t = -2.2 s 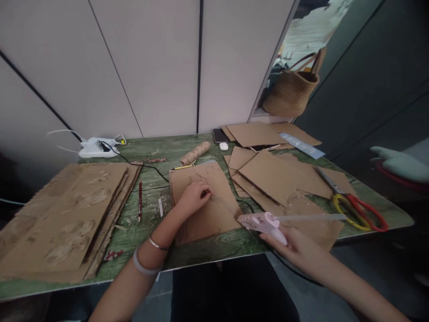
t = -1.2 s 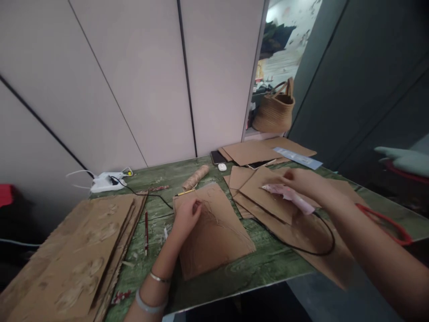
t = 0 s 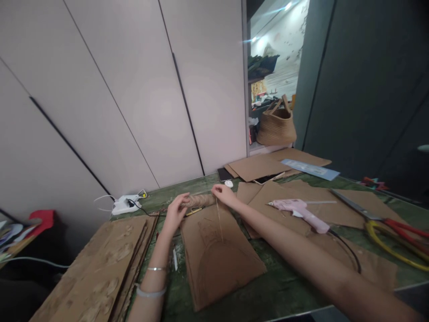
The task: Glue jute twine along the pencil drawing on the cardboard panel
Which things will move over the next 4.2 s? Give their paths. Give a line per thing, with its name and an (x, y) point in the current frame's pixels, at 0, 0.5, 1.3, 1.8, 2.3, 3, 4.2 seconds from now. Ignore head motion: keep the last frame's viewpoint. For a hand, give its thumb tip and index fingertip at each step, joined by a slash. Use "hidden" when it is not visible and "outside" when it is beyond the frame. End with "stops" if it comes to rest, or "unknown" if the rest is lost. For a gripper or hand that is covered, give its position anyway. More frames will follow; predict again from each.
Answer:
spool of jute twine: (200, 200) (197, 203) (185, 214) (180, 234) (160, 231) (133, 209) (175, 201)
loose strand of jute twine: (219, 211) (220, 220) (212, 192) (224, 195) (222, 195) (225, 194) (228, 196)
left hand: (186, 208)/(189, 205) (180, 199)/(178, 198) (187, 205)/(192, 207) (183, 239)/(188, 224) (157, 228)/(166, 216) (145, 205)/(140, 204) (179, 203)/(175, 196)
right hand: (208, 191)/(208, 187) (201, 196)/(201, 196) (218, 193)/(219, 197) (235, 186)/(237, 191) (235, 186)/(239, 191) (238, 187)/(240, 192) (234, 194)/(240, 192)

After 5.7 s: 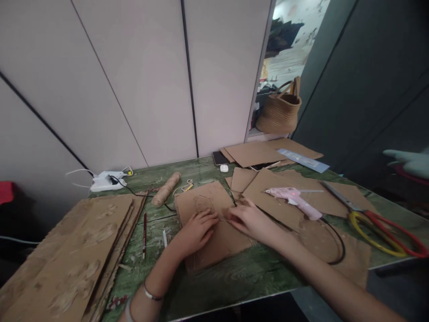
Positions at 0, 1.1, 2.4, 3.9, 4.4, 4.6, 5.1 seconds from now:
loose strand of jute twine: (222, 216) (226, 219) (231, 222) (241, 231) (242, 231) (238, 230) (228, 220)
left hand: (211, 230)/(221, 221) (220, 233)/(221, 219) (225, 230)/(224, 216) (242, 255)/(239, 228) (243, 246)/(240, 229) (219, 219)/(225, 214) (207, 212)/(209, 215)
right hand: (230, 218)/(232, 223) (237, 227)/(227, 225) (245, 234)/(233, 229) (254, 252)/(244, 243) (255, 262)/(245, 239) (254, 263)/(244, 239) (257, 256)/(246, 240)

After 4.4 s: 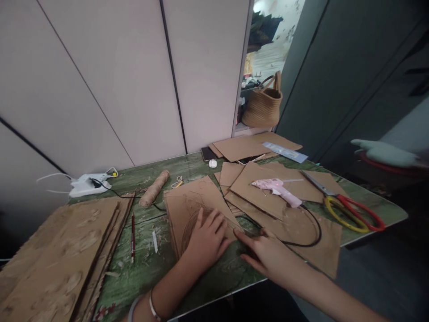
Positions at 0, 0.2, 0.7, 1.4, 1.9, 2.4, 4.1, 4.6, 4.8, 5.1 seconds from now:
large scissors with red and yellow handles: (333, 199) (333, 199) (333, 199) (333, 199) (333, 199) (333, 199) (333, 198) (368, 201) (379, 227) (318, 228)
loose strand of jute twine: (231, 224) (227, 224) (218, 216) (219, 218) (219, 216) (218, 216) (243, 231) (243, 235) (243, 235) (248, 240)
left hand: (232, 239)/(229, 223) (207, 216)/(213, 210) (196, 209)/(199, 212) (200, 213)/(206, 214) (191, 210)/(202, 205) (181, 209)/(195, 198) (236, 241)/(245, 235) (238, 240)/(242, 242) (237, 242)/(242, 238) (246, 246)/(248, 246)
right hand: (244, 253)/(234, 232) (243, 254)/(234, 232) (245, 247)/(235, 233) (248, 252)/(235, 236) (263, 238)/(251, 227) (323, 213)/(316, 204) (340, 211)/(350, 215) (370, 228)/(368, 220) (368, 241)/(363, 224) (321, 240)/(322, 234)

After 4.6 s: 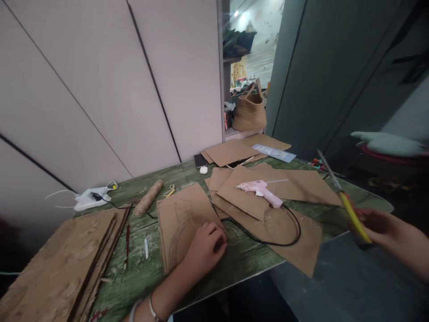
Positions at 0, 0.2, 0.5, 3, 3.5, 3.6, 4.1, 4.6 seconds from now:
pink hot glue gun: (260, 189) (260, 189) (260, 189) (260, 189) (260, 189) (260, 189) (258, 189) (258, 176)
large scissors with red and yellow handles: (344, 198) (349, 222) (295, 228) hidden hidden hidden (311, 209) (311, 209)
loose strand of jute twine: (226, 238) (226, 239) (231, 243) (168, 238) (127, 266) (139, 266) (150, 258) (146, 259)
left hand: (221, 243)/(224, 245) (221, 245)/(225, 241) (229, 249)/(231, 248) (166, 242)/(170, 241) (128, 272)/(126, 277) (140, 272)/(136, 280) (158, 273)/(160, 269) (160, 274)/(160, 279)
right hand: (346, 224)/(347, 217) (338, 237)/(337, 221) (298, 239)/(300, 234) unknown

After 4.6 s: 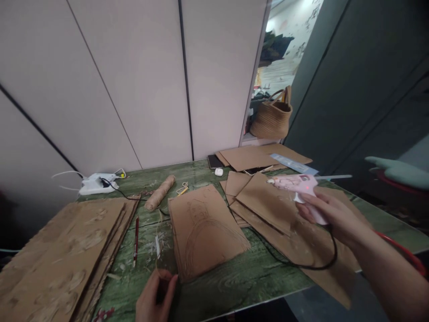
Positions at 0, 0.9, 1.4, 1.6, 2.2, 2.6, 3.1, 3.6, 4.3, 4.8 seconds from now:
pink hot glue gun: (303, 187) (212, 259) (212, 258) (211, 256) (210, 250) (209, 245) (209, 240) (211, 234) (214, 229) (221, 223)
loose strand of jute twine: (159, 259) (174, 259) stops
left hand: (175, 278)/(172, 282) (182, 283)/(184, 292) stops
right hand: (296, 193)/(302, 205) (214, 271)/(228, 274) (214, 269)/(230, 273) (213, 268)/(230, 271) (211, 260)/(229, 268) (209, 254)/(227, 265) (209, 248)/(227, 260) (210, 241)/(225, 251) (213, 235)/(228, 245) (218, 230)/(235, 240)

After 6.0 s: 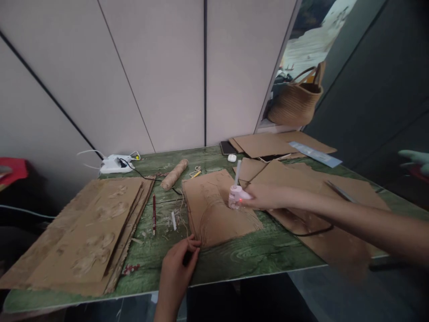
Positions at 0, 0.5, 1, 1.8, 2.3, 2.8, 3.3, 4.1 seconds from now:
pink hot glue gun: hidden (281, 172) (293, 181) stops
loose strand of jute twine: (188, 233) (184, 233) (194, 214) (205, 237) (207, 233) (206, 234) (204, 234) (207, 226)
left hand: (195, 249)/(196, 255) (191, 246)/(189, 243) (202, 221)/(194, 210) (193, 250)/(195, 248) (203, 254)/(210, 246) (204, 256)/(210, 248) (204, 256)/(210, 248) (199, 247)/(206, 238)

